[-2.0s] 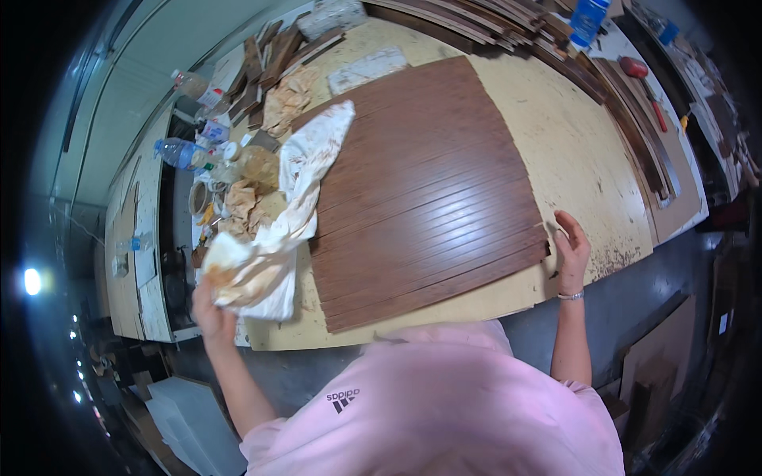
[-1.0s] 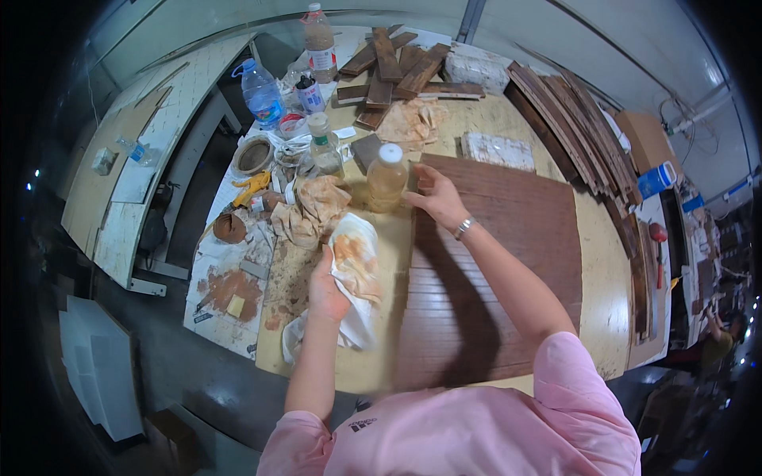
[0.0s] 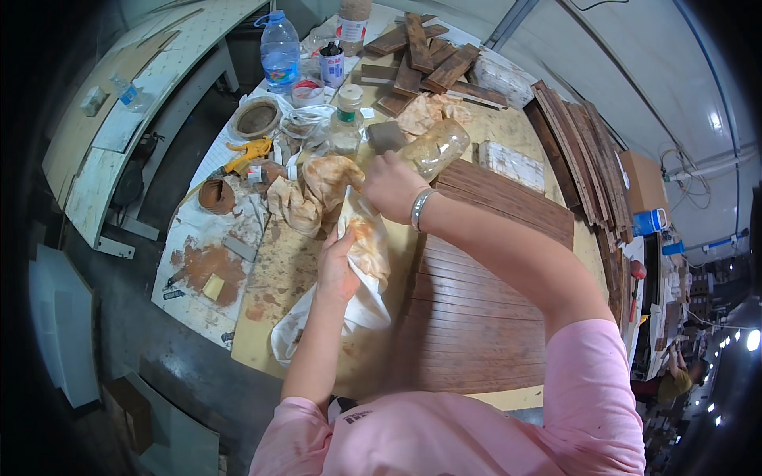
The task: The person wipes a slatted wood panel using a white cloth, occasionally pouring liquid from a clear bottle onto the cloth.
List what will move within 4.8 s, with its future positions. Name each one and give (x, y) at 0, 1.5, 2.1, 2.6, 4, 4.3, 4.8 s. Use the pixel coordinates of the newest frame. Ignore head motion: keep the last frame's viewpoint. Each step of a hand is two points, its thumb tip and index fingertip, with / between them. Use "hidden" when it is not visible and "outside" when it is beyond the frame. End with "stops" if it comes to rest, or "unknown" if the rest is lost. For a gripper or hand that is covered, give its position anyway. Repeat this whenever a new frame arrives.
stained white cloth: (360, 264) (385, 220) (433, 202) (401, 161) (397, 215) (404, 194) (396, 181)
clear white-capped bottle of amber liquid: (426, 155) (386, 151) stops
left hand: (353, 229)/(357, 212) (435, 193)/(453, 176) (476, 227)/(487, 216) (453, 169)/(457, 152) (413, 256)/(431, 239) (420, 228)/(434, 206) (441, 183)/(449, 161)
right hand: (382, 197)/(386, 193) (504, 205)/(518, 187) (506, 205)/(515, 188) unknown

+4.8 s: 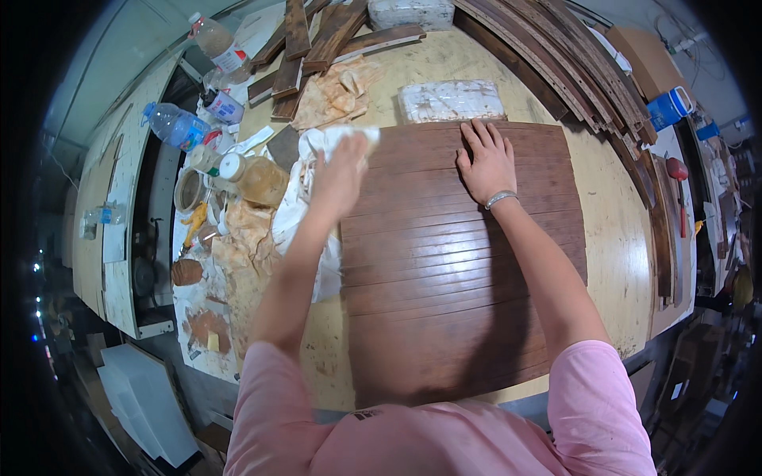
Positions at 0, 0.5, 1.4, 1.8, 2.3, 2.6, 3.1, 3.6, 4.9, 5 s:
stained white cloth: (310, 190) (371, 200) (326, 227) (326, 281) (306, 258) (334, 312) (328, 314) (326, 310) stops
left hand: (361, 165)/(361, 137) (441, 244)/(460, 222) (357, 283)/(374, 260) (353, 329)/(376, 310) (348, 290)/(359, 267) (356, 381)/(380, 372) (349, 367)/(371, 359) (364, 363)/(391, 358) (369, 352)/(395, 322) (369, 353)/(395, 323)
right hand: (462, 151)/(466, 125) (460, 150)/(465, 123) (457, 151)/(465, 121) (460, 392)/(454, 335) (463, 385)/(453, 344) (463, 378)/(458, 342) stops

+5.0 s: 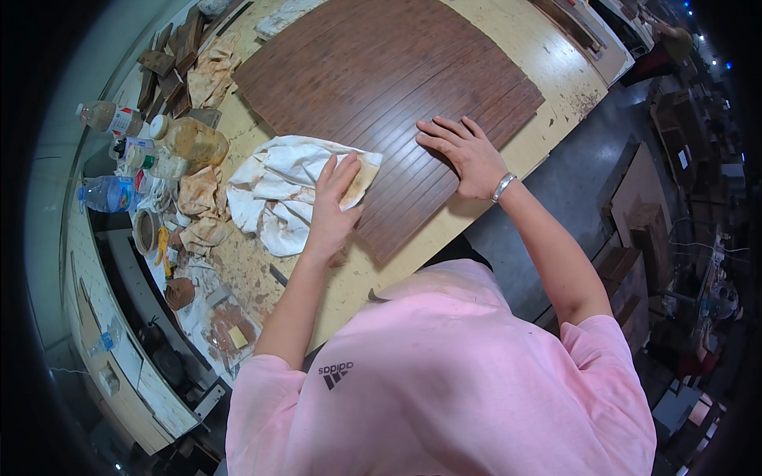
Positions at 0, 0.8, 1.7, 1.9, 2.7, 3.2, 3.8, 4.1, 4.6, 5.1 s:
stained white cloth: (292, 190) (312, 195) (364, 242) (323, 265) (305, 255) (383, 201) (347, 252) (332, 254) (367, 232) (437, 146)
brown slatted wood panel: (383, 107) (383, 107) (383, 107) (379, 99) (385, 94) (393, 87) stops
left hand: (361, 210)/(361, 162) (393, 218)/(395, 184) (418, 237)/(390, 217) (359, 262)/(344, 253) (310, 211)/(314, 204) (460, 190)/(443, 160) (426, 233)/(401, 213) (417, 249)/(388, 232) (419, 190)/(376, 166) (512, 144)/(496, 99)

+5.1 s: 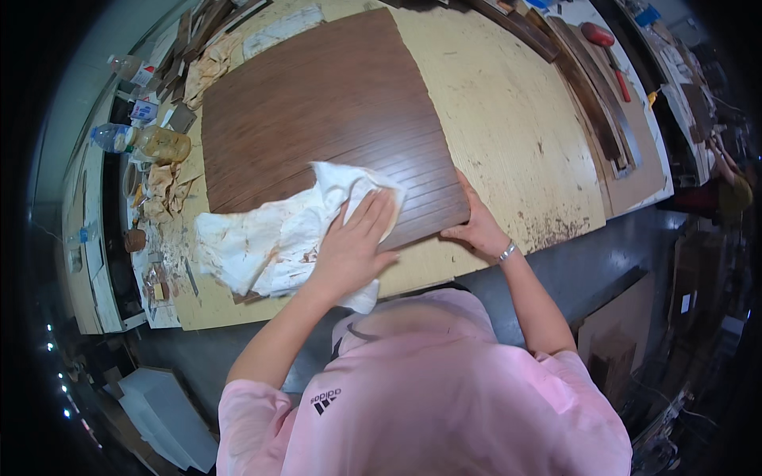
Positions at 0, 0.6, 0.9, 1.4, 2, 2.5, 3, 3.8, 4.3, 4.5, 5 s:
stained white cloth: (304, 234) (334, 232) (342, 229) (348, 221) (332, 229) (319, 228) (306, 231) (194, 272) (215, 242) (203, 238) (201, 215)
left hand: (403, 256)/(404, 201) (409, 254)/(437, 222) (416, 251)/(445, 223) (417, 258)/(445, 230) (312, 232)/(302, 208) (283, 222)/(284, 216) (298, 226)/(298, 222) (140, 241)/(140, 235) (204, 236)/(204, 217) (182, 229)/(184, 217) (179, 204)/(176, 191)
right hand: (440, 238)/(454, 170) (438, 237)/(450, 172) (441, 228)/(452, 169) (444, 224)/(454, 169) (469, 199)/(470, 164) (393, 180)/(391, 173) (345, 179)/(344, 175) (203, 229)/(203, 213) (176, 186)/(180, 191) (171, 147)/(176, 132) (154, 167)/(153, 161)

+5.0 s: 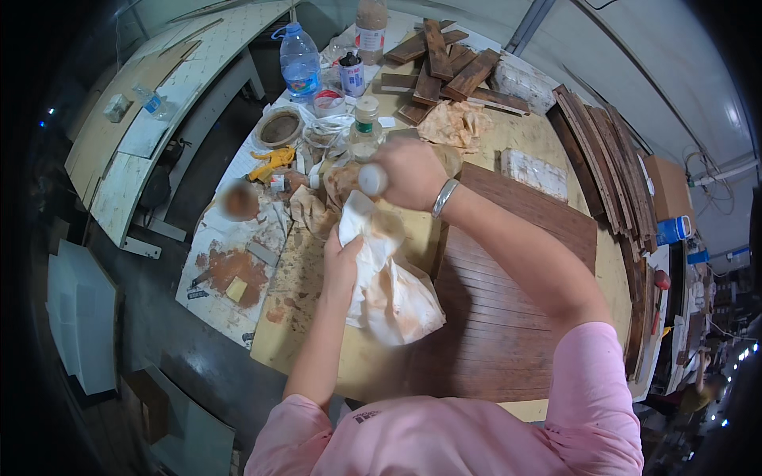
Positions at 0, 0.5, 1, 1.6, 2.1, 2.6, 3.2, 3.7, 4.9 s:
stained white cloth: (383, 271) (402, 273) (405, 273) (391, 278) (422, 233) (482, 274) (481, 185) (529, 205) (456, 194)
clear white-capped bottle of amber liquid: (417, 167) (464, 168) (467, 167) (414, 164) (418, 171) stops
left hand: (363, 237)/(360, 215) (389, 240)/(385, 204) (391, 241)/(388, 205) (375, 253)/(375, 213) (461, 268)/(459, 251) (512, 310)/(525, 297) (528, 213)/(536, 194) (574, 249)/(582, 235) (490, 213)/(491, 187)
right hand: (381, 181)/(380, 169) (416, 206)/(421, 200) (415, 205)/(420, 197) (400, 151)/(409, 139) (565, 277)/(582, 259) (562, 278)/(578, 261) (560, 281)/(577, 262) (565, 279)/(583, 265) (565, 277)/(580, 264)

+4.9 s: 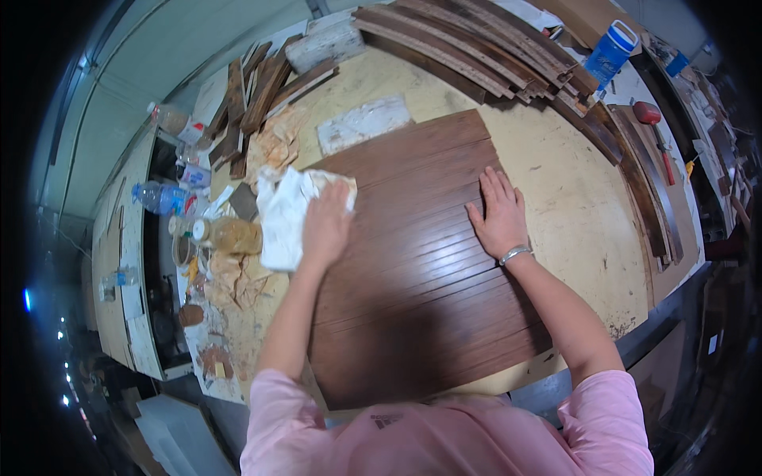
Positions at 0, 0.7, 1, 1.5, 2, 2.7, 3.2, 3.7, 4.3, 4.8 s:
stained white cloth: (292, 214) (308, 258) (316, 276) (294, 310) (322, 399) (367, 376) (370, 378) (413, 323) (356, 377) (346, 384)
left hand: (340, 202)/(326, 177) (352, 269)/(348, 241) (379, 297)/(377, 270) (305, 333)/(301, 313) (381, 370)/(361, 354) (426, 347)/(411, 332) (427, 332)/(416, 323) (441, 295)/(426, 277) (315, 337)/(295, 332) (302, 354)/(293, 344)
right hand: (471, 205)/(486, 175) (470, 204)/(485, 174) (474, 200)/(487, 171) (464, 197)/(479, 166) (521, 357)/(512, 311) (519, 340)/(514, 304) (522, 341)/(512, 302) (525, 330)/(512, 296) (526, 340)/(513, 308) (557, 300)/(557, 257)

